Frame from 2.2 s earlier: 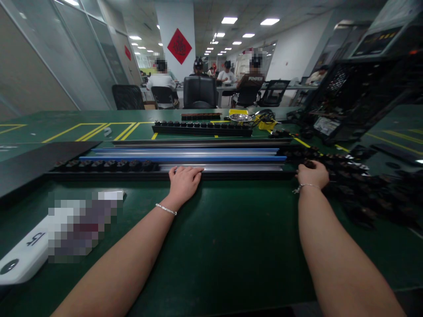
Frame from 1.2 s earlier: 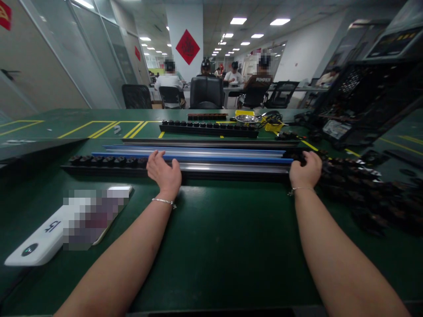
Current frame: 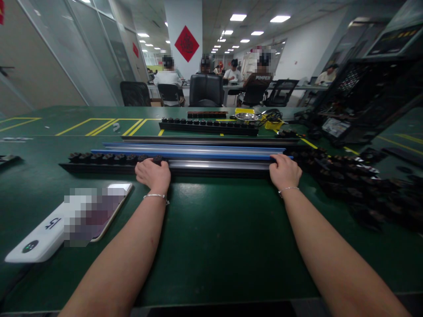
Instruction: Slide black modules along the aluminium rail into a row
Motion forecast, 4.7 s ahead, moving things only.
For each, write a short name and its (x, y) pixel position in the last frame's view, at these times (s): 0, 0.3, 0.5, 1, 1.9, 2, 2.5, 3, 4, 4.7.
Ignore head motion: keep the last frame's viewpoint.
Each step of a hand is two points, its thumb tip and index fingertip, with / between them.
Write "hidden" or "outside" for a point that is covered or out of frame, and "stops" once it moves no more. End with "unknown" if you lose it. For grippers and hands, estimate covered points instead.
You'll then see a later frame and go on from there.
black plastic module: (159, 161) (159, 161) (160, 160) (161, 161) (165, 161) (165, 161) (167, 160) (169, 160) (170, 160) (172, 160)
left hand: (162, 163)/(153, 160) (163, 163)/(154, 161) (164, 163)/(154, 160) (166, 162)/(157, 160) (169, 162)/(160, 160) (169, 162)/(161, 160) (170, 162)/(162, 160) (172, 162)/(164, 160) (174, 162)/(166, 161) (176, 162)/(169, 161)

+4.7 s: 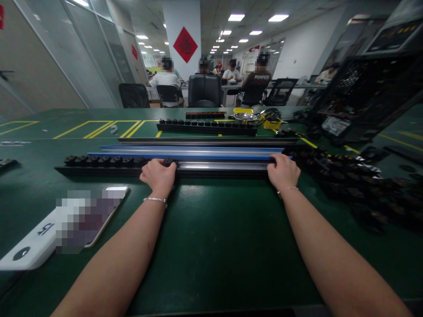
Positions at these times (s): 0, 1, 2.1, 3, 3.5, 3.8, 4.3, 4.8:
black plastic module: (169, 162) (172, 162) (175, 162) (177, 162) (177, 162) (178, 162) (179, 162) (183, 162)
left hand: (172, 163)/(165, 163) (176, 163)/(168, 163) (178, 163)/(170, 163) (180, 163)/(172, 164) (181, 163)/(173, 164) (181, 163)/(174, 164) (182, 163)/(175, 164) (184, 163)/(178, 164)

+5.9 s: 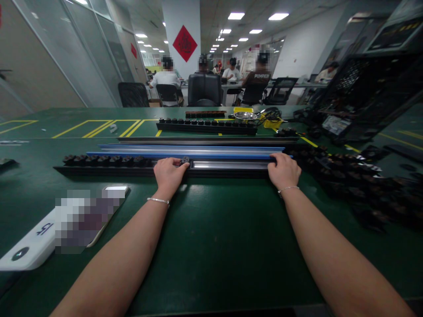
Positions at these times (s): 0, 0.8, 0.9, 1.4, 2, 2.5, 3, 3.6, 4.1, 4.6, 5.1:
black plastic module: (185, 161) (188, 161) (189, 161) (190, 161) (193, 161) (195, 161) (195, 161) (197, 161) stops
left hand: (186, 163)/(180, 163) (187, 163)/(183, 163) (187, 163)/(183, 163) (188, 163)/(185, 163) (190, 164)/(187, 164) (191, 164)/(189, 164) (187, 163)/(190, 165) (190, 165)/(192, 165) (191, 166)/(193, 165) stops
right hand: (273, 163)/(270, 156) (273, 163)/(270, 156) (273, 163)/(270, 156) (273, 164)/(270, 156) (273, 163)/(269, 156) (273, 163)/(270, 156) (273, 163)/(270, 156) (273, 163)/(270, 156) (273, 163)/(270, 156) (236, 170)/(229, 163) (214, 178)/(205, 167)

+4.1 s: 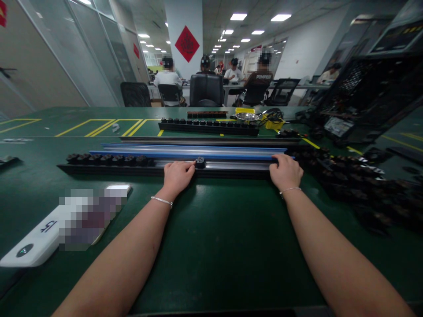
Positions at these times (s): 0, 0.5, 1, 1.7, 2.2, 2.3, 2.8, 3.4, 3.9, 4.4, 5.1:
black plastic module: (200, 162) (201, 162) (202, 162) (204, 162) (205, 162) (206, 162) (207, 162) (210, 162) (212, 162) (214, 162) (217, 162)
right hand: (275, 164)/(272, 157) (238, 170)/(231, 163) (216, 178)/(207, 167) (218, 178)/(208, 168) (219, 177)/(209, 168) (219, 177)/(210, 168) (220, 176)/(211, 168) (224, 176)/(214, 168) (225, 176)/(215, 168) (227, 176)/(218, 168) (230, 175)/(221, 168)

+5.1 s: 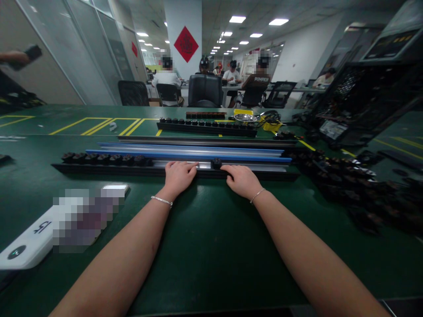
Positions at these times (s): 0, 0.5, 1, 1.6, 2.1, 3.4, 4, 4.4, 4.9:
black plastic module: (216, 163) (219, 163) (220, 163) (222, 163) (224, 163) (231, 163) stops
right hand: (228, 176)/(220, 169) (231, 176)/(222, 169) (232, 175)/(223, 169) (234, 175)/(226, 169) (236, 174)/(227, 169) (226, 165)/(228, 160) stops

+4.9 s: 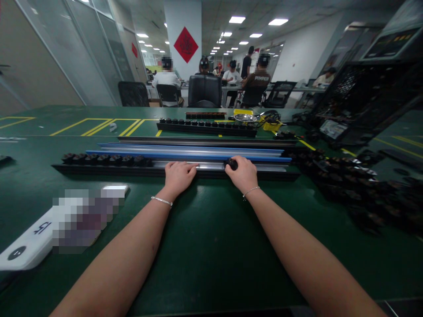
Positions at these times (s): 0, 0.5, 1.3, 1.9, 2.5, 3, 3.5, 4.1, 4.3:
black plastic module: (232, 163) (233, 163) (235, 163) (236, 163) (237, 162) (238, 162) (239, 163) stops
right hand: (228, 165)/(230, 162) (230, 165)/(231, 162) (232, 165)/(234, 162) (233, 166)/(235, 162) (234, 165)/(237, 161) (235, 165)/(238, 161) (236, 166)/(240, 162) stops

